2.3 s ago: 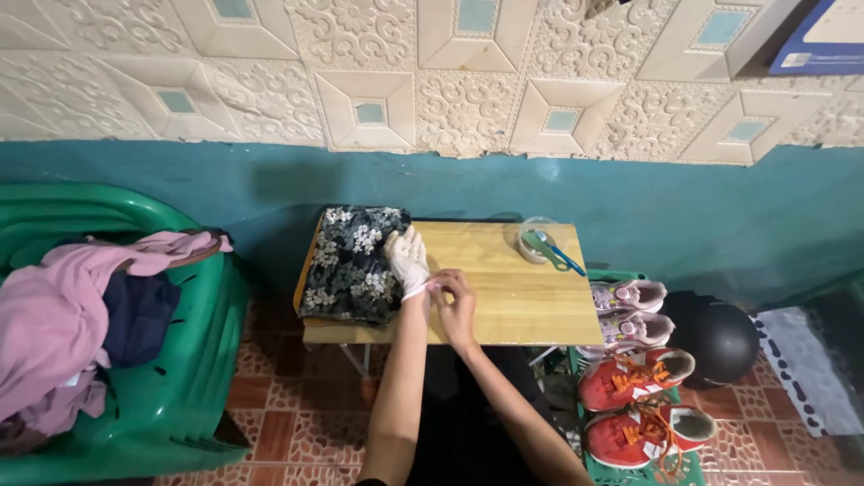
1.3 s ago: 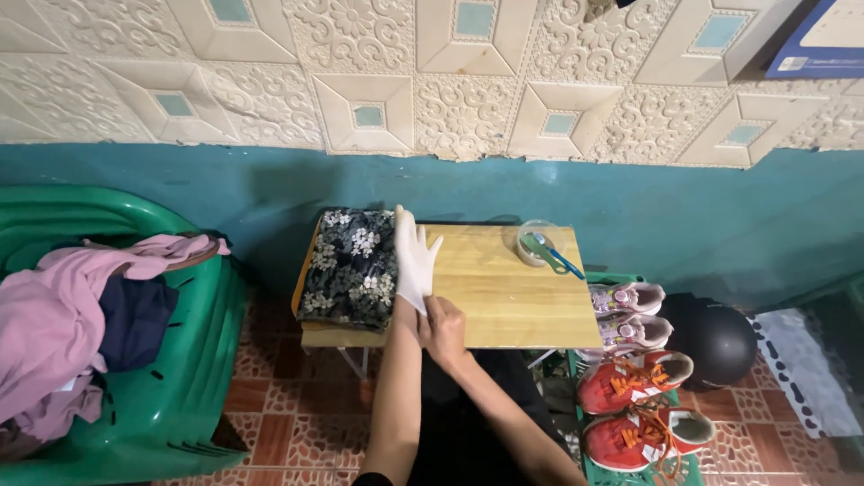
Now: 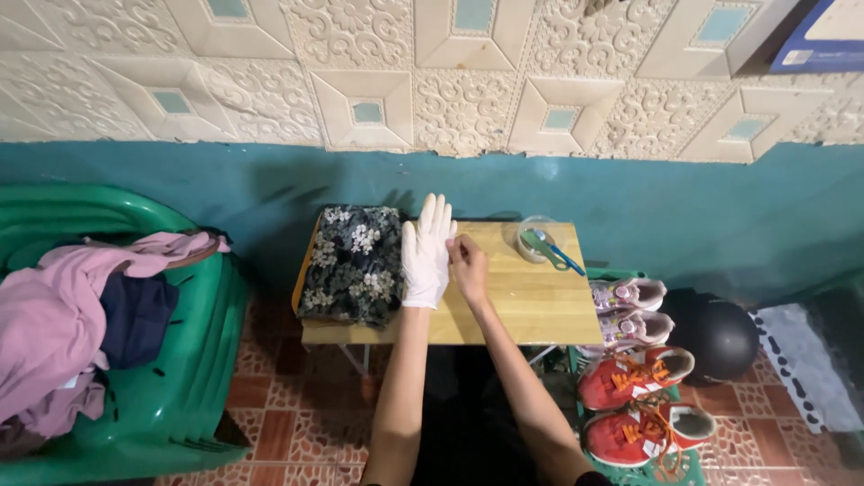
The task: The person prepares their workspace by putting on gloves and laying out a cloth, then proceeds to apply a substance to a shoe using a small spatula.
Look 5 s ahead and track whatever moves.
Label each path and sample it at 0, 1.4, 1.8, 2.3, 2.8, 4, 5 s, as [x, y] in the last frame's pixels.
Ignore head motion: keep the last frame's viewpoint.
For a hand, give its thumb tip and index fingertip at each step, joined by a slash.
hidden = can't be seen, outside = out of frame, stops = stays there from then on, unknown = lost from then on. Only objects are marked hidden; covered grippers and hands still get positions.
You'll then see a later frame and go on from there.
left hand: [406, 220]/[428, 194] [438, 239]/[446, 215] [438, 241]/[444, 220] [444, 240]/[441, 222] [449, 231]/[427, 214] [456, 246]/[443, 204] [440, 220]/[442, 223]
right hand: [449, 238]/[449, 251] [449, 242]/[448, 249] [450, 242]/[448, 248] [450, 253]/[446, 258] [445, 248]/[445, 258] [421, 280]/[421, 285] [427, 296]/[425, 280]

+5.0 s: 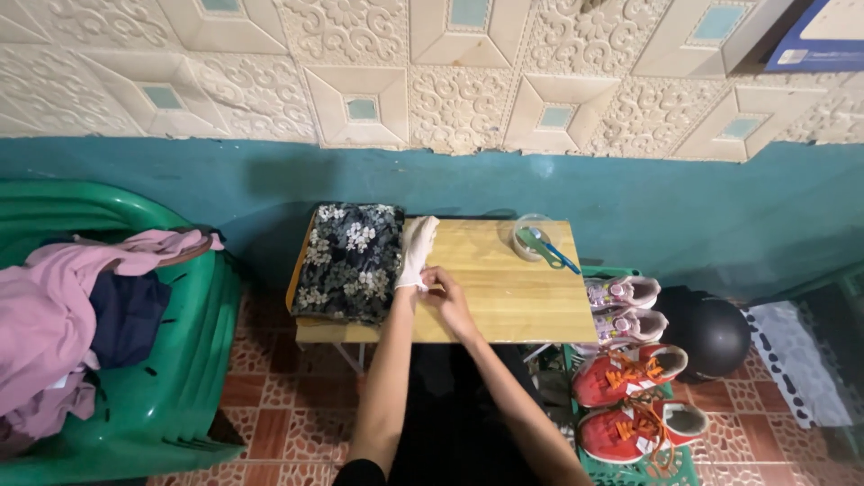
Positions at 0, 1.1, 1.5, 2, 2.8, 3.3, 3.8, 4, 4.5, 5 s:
dark floral cloth: [348, 262] [331, 252] [329, 249] [323, 246] [338, 247] [367, 263] [371, 257] [371, 257] [346, 272] [346, 272]
orange cloth: [296, 273] [296, 273] [296, 273] [360, 250] [430, 277] stops
clear plastic cup: [532, 236] [532, 236] [532, 236] [532, 236] [532, 236] [535, 239] [547, 234] stops
left hand: [433, 219]/[434, 221] [372, 238]/[356, 235] [347, 245]/[346, 241] [338, 237]/[330, 223] [349, 227]/[355, 206] [388, 257]/[373, 237] [389, 284]/[368, 253] [391, 289]/[364, 254] [390, 264]/[375, 240] [400, 267]/[390, 249]
right hand: [419, 295]/[418, 279] [379, 264]/[379, 253] [377, 267]/[381, 252] [359, 271]/[357, 270] [512, 272]/[514, 268] [514, 253]/[557, 244] [523, 243]/[563, 237] [525, 241]/[555, 234] [539, 266]/[568, 257] [458, 281]/[459, 259]

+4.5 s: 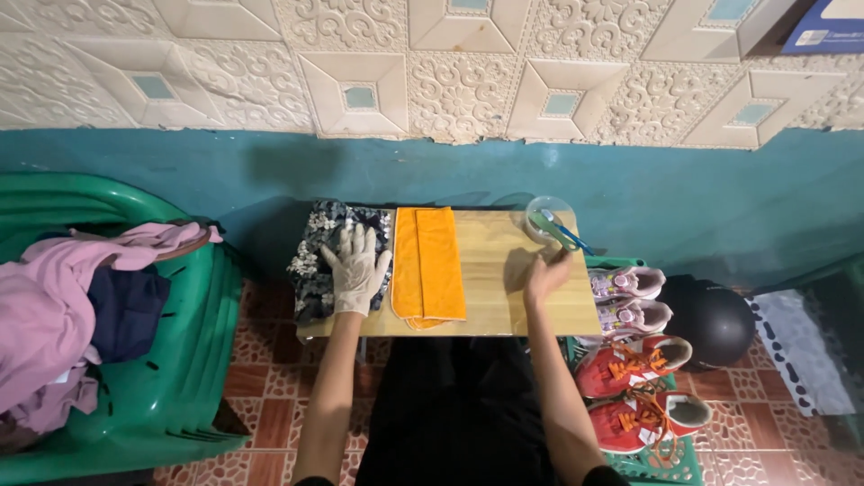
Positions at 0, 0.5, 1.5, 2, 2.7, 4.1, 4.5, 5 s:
dark floral cloth: [332, 257] [332, 257] [332, 257] [332, 257] [332, 257] [332, 257] [295, 230] [277, 223]
orange cloth: [428, 265] [428, 265] [434, 260] [447, 264] [453, 262] [399, 284] stops
left hand: [386, 251]/[370, 228] [396, 255]/[386, 236] [398, 240]/[395, 236] [454, 241]/[461, 231] [426, 260]/[416, 232] [314, 248]/[294, 240] [313, 238]/[305, 240] [325, 183]/[326, 170]
right hand: [537, 252]/[567, 244] [455, 268]/[455, 246] [478, 254]/[471, 245] [450, 250]/[466, 241] [497, 251]/[488, 232] [500, 280]/[507, 247] [442, 284]/[435, 260] [421, 245]/[416, 214]

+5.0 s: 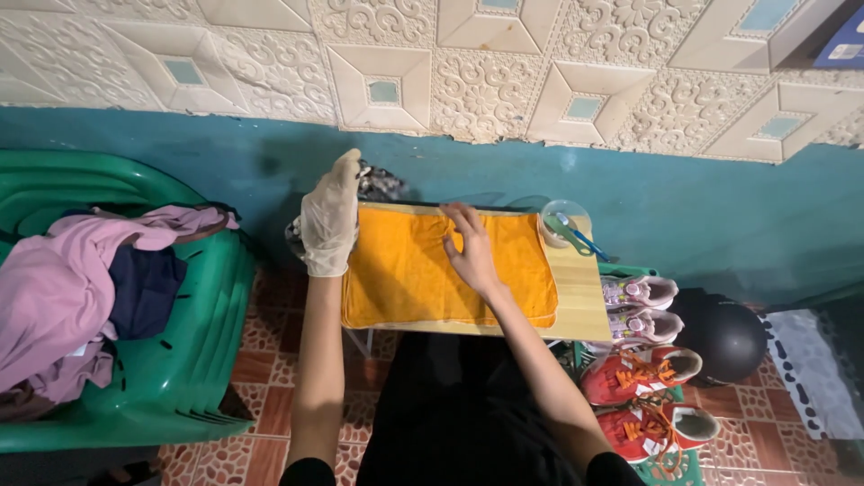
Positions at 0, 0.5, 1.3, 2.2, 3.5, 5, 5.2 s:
dark floral cloth: [367, 189] [398, 251] [395, 179] [335, 252] stops
left hand: [356, 171]/[358, 158] [407, 221]/[400, 197] [352, 160]/[346, 160] [327, 201]/[330, 191] [424, 261]/[404, 232] [526, 253]/[527, 232] [520, 238]/[523, 222]
right hand: [443, 239]/[440, 208] [457, 214]/[454, 204] [426, 222]/[420, 212] [426, 272]/[416, 259] [490, 259]/[505, 239] [540, 237]/[536, 231] [535, 229]/[542, 223]

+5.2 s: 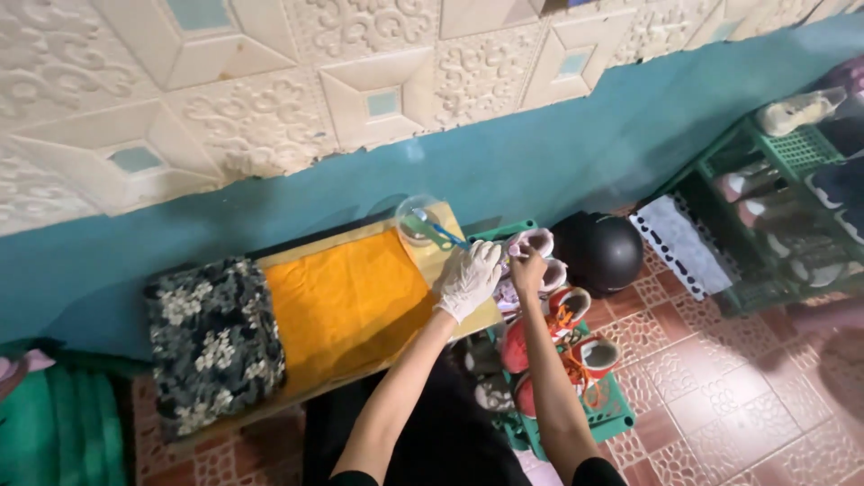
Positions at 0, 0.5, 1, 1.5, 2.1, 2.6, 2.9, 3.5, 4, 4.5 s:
pink and white sneaker: [521, 247] [504, 250] [499, 220] [499, 203] [429, 307] [436, 310] [435, 313] [426, 301] [422, 301] [421, 307]
left hand: [500, 263]/[500, 246] [485, 259]/[484, 238] [506, 247]/[505, 223] [434, 238]/[421, 215] [400, 280]/[370, 288] [392, 263]/[400, 251] [410, 254]/[414, 249] [417, 240]/[418, 244] [411, 246]/[409, 245] [423, 287]/[435, 283]
right hand: [513, 249]/[520, 241] [490, 252]/[504, 239] [499, 223]/[508, 208] [492, 220]/[516, 193] [432, 319]/[450, 287] [456, 299]/[458, 268] [442, 307]/[441, 285] [440, 299]/[437, 271] [433, 308]/[430, 281] [437, 299]/[435, 273]

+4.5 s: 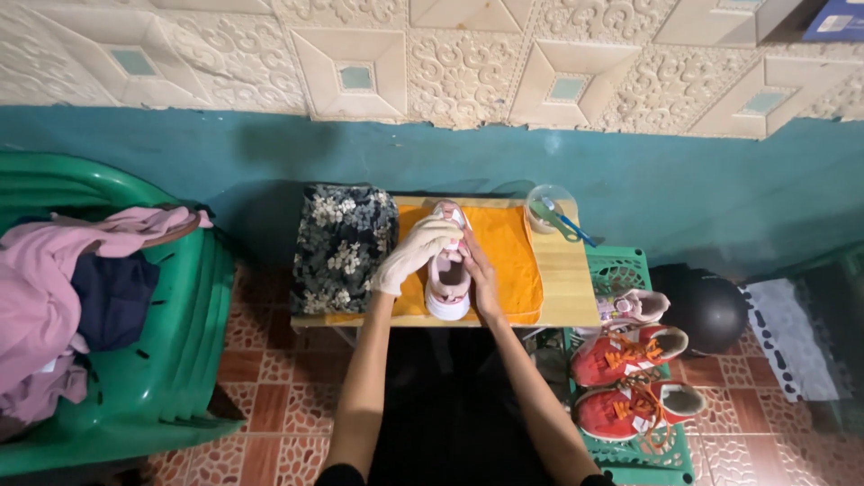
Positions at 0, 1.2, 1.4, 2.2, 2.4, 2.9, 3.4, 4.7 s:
left hand: [450, 242]/[462, 239] [462, 250]/[457, 243] [462, 246]/[456, 244] [458, 258]/[443, 225] [458, 255]/[445, 228] [553, 200]/[534, 194] [547, 186]/[542, 206] [531, 200]/[527, 200]
right hand: [464, 255]/[462, 229] [473, 255]/[463, 233] [472, 255]/[463, 234] [471, 254]/[464, 232] [479, 255]/[479, 237] [540, 242]/[566, 226] [535, 228]/[570, 207] [561, 227]/[552, 227]

